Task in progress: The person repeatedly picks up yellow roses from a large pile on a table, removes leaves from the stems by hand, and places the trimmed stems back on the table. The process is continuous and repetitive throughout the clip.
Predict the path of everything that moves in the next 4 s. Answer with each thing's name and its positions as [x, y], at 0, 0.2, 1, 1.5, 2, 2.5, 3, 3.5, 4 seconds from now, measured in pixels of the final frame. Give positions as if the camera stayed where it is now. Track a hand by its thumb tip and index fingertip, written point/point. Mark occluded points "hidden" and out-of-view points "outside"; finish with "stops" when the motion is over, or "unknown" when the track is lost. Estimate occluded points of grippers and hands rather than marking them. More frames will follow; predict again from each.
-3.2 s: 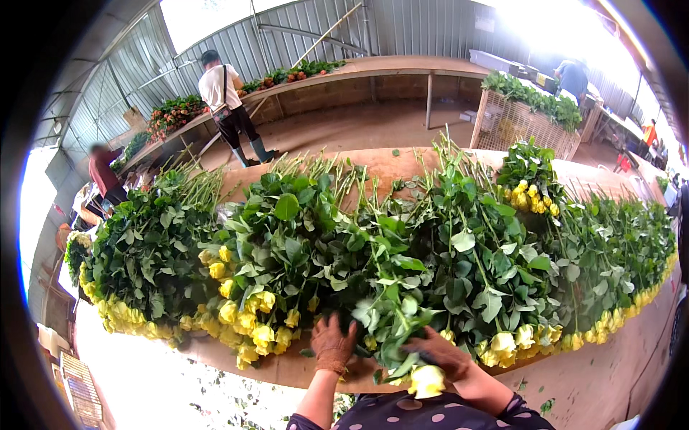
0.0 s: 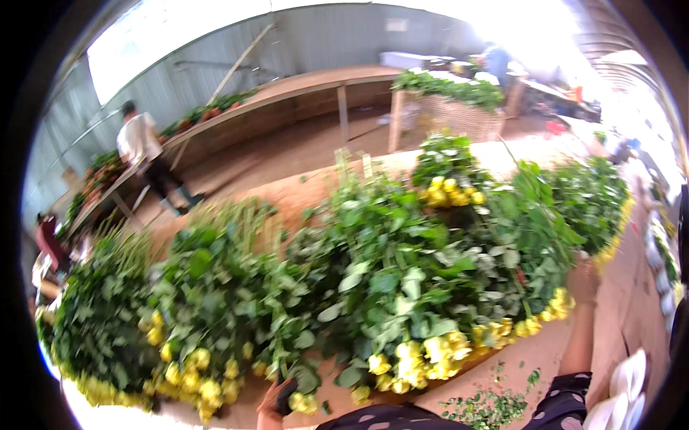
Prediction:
small bunch of yellow roses: hidden hidden [328, 332] [295, 339] [335, 306] [549, 225] hidden hidden hidden
yellow rose with leafy stem: hidden hidden hidden hidden hidden hidden hidden [294, 349] [247, 268]
left hand: [290, 383]/[296, 376] [296, 385]/[293, 372] [275, 364]/[262, 357] [319, 386]/[308, 370] [318, 367]/[289, 361] [316, 376]/[290, 368] [293, 365]/[309, 372] [320, 409]/[316, 394] [265, 325]/[258, 311]
right hand: [570, 267]/[572, 258] [465, 307]/[456, 305] [336, 373]/[337, 374] [303, 372]/[316, 369] [375, 358]/[373, 367] [562, 270]/[562, 271] [615, 175]/[626, 161] [331, 384]/[338, 352] [348, 375]/[347, 358]

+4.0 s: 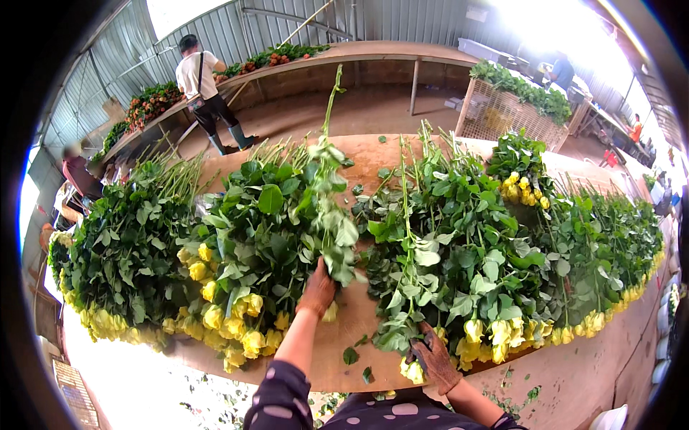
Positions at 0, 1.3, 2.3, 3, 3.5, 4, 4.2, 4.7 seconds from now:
yellow rose with leafy stem: [328, 210] [323, 242] hidden hidden hidden hidden hidden hidden
small bunch of yellow roses: [409, 282] [377, 292] [643, 279] hidden hidden hidden hidden hidden
small bunch of yellow roses: hidden hidden hidden hidden [370, 298] [372, 298] [380, 297] [480, 248]
left hand: [335, 273]/[328, 257] [312, 285]/[323, 269] [368, 364]/[352, 351] [372, 369]/[362, 357] [372, 385]/[377, 376] [376, 380]/[369, 362] [379, 375]/[381, 358] [379, 363]/[377, 348]
right hand: [415, 343]/[415, 326] [389, 342]/[385, 334] [650, 302]/[655, 291] [616, 265]/[620, 259] [586, 322]/[573, 315] [393, 373]/[385, 357] [398, 361]/[394, 341] [474, 310]/[482, 285]

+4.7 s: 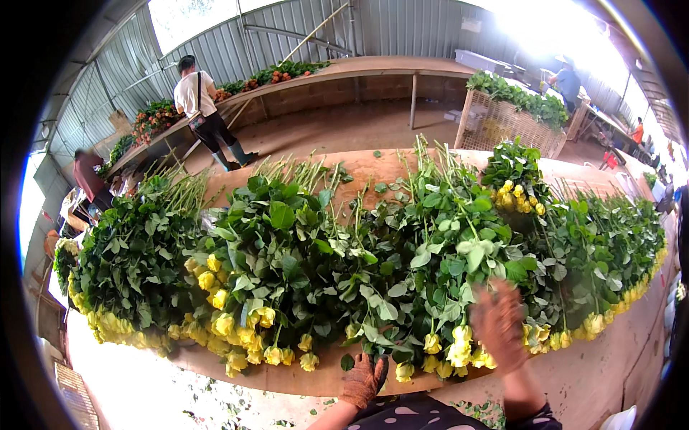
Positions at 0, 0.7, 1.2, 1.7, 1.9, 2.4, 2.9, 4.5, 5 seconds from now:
yellow rose with leafy stem: hidden [335, 281] [332, 271] [338, 305] [352, 310] [352, 321] [286, 315] hidden hidden
small bunch of yellow roses: hidden [395, 313] [396, 313] [395, 309] [392, 315] [381, 314] [394, 303] [623, 233] [592, 263]
left hand: [380, 367]/[378, 353] [326, 325]/[332, 317] [313, 329]/[316, 326] [296, 351]/[309, 341] [331, 363]/[339, 349] [340, 379]/[344, 367] [246, 383]/[252, 368] [367, 369]/[359, 365] [374, 374]/[371, 365]
right hand: [468, 315]/[475, 291] [394, 364]/[389, 357] [396, 352]/[392, 349] [390, 364]/[387, 354] [378, 366]/[375, 348] [368, 354]/[370, 343] [391, 352]/[386, 350] [624, 307]/[623, 289] [612, 299]/[624, 284]

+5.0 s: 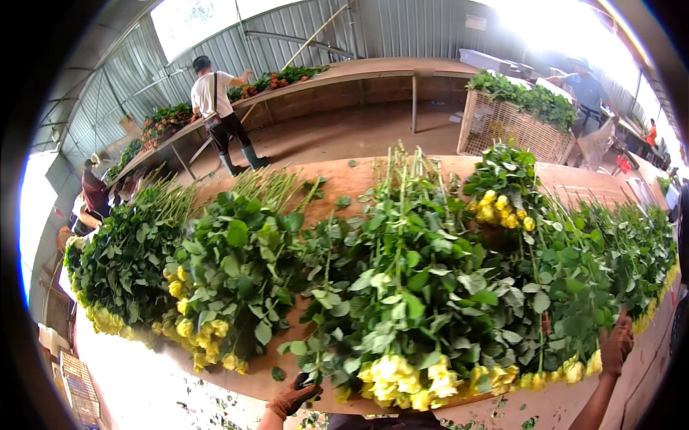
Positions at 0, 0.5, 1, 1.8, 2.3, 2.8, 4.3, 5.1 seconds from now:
small bunch of yellow roses: hidden [324, 320] [315, 323] [337, 321] [526, 288] [659, 246] hidden hidden
yellow rose with leafy stem: hidden hidden hidden [302, 294] [282, 247] [445, 242] hidden hidden
large bunch of yellow roses: hidden [212, 274] [212, 274] [212, 274] hidden hidden [231, 264] [225, 262]
left hand: [314, 390]/[315, 380] [266, 349]/[256, 336] [296, 370]/[305, 355] [305, 378]/[298, 355] [288, 339]/[294, 323] [436, 352]/[438, 335] [206, 314]/[191, 304] [196, 338]/[201, 322]
right hand: [601, 334]/[619, 316] [321, 372]/[323, 358] [312, 381]/[319, 372] [330, 398]/[327, 388] [499, 399]/[514, 383] [668, 298]/[677, 288] [526, 190]/[520, 180] [239, 303]/[243, 297]

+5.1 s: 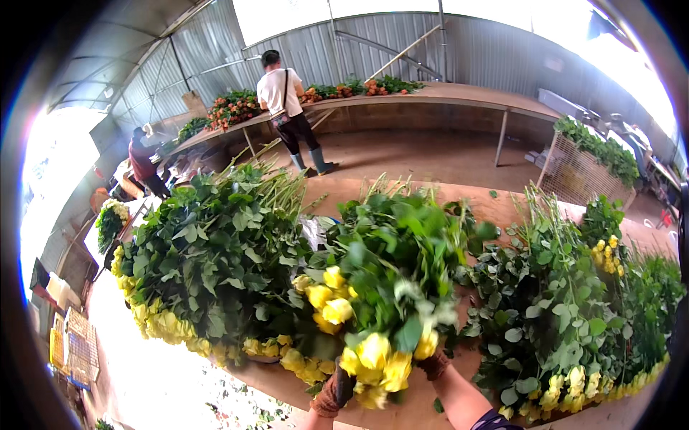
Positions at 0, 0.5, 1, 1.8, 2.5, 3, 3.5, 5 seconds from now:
large bunch of yellow roses: [396, 279] [419, 299] [430, 309] hidden hidden hidden hidden hidden
yellow rose with leafy stem: hidden hidden [477, 331] [603, 268] hidden hidden hidden hidden
yellow rose with leafy stem: hidden hidden hidden hidden [505, 341] [519, 338] [487, 328] hidden
left hand: [355, 374]/[355, 352] [396, 392]/[414, 383] [459, 425]/[460, 411] [435, 358]/[429, 333] [458, 375]/[466, 371] [477, 405]/[474, 383] [452, 405]/[440, 377] [482, 417]/[471, 410]
right hand: [408, 329]/[403, 322] [468, 362]/[477, 339] [504, 374]/[490, 372] [604, 327]/[600, 316] [497, 378]/[491, 370] [508, 383]/[512, 367] [478, 386]/[480, 377] [637, 223]/[636, 214]

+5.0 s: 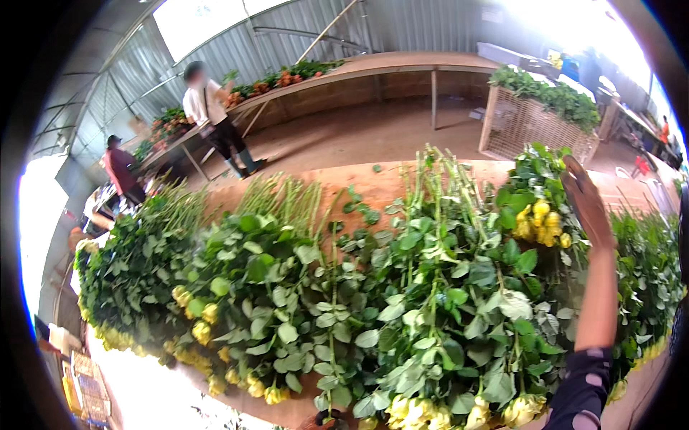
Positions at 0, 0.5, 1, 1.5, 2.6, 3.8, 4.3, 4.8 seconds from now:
yellow rose with leafy stem: [332, 328] [351, 341] [387, 357] [350, 334] [627, 342] hidden hidden hidden
yellow rose with leafy stem: hidden hidden [277, 311] [342, 335] hidden hidden hidden hidden
yellow rose with leafy stem: hidden hidden hidden hidden hidden [337, 344] [317, 336] [331, 332]
left hand: [345, 419]/[343, 408] [327, 390]/[315, 366] [256, 353]/[267, 348] [331, 389]/[335, 371] [326, 380]/[319, 364] [332, 407]/[331, 393] [315, 415]/[318, 402] [277, 371]/[261, 351]
right hand: [585, 181]/[586, 165] [371, 399]/[371, 382] [374, 423]/[380, 399] [335, 402]/[345, 383] outside/[598, 411] [325, 408]/[338, 389] [322, 388]/[316, 379] [332, 391]/[335, 371]

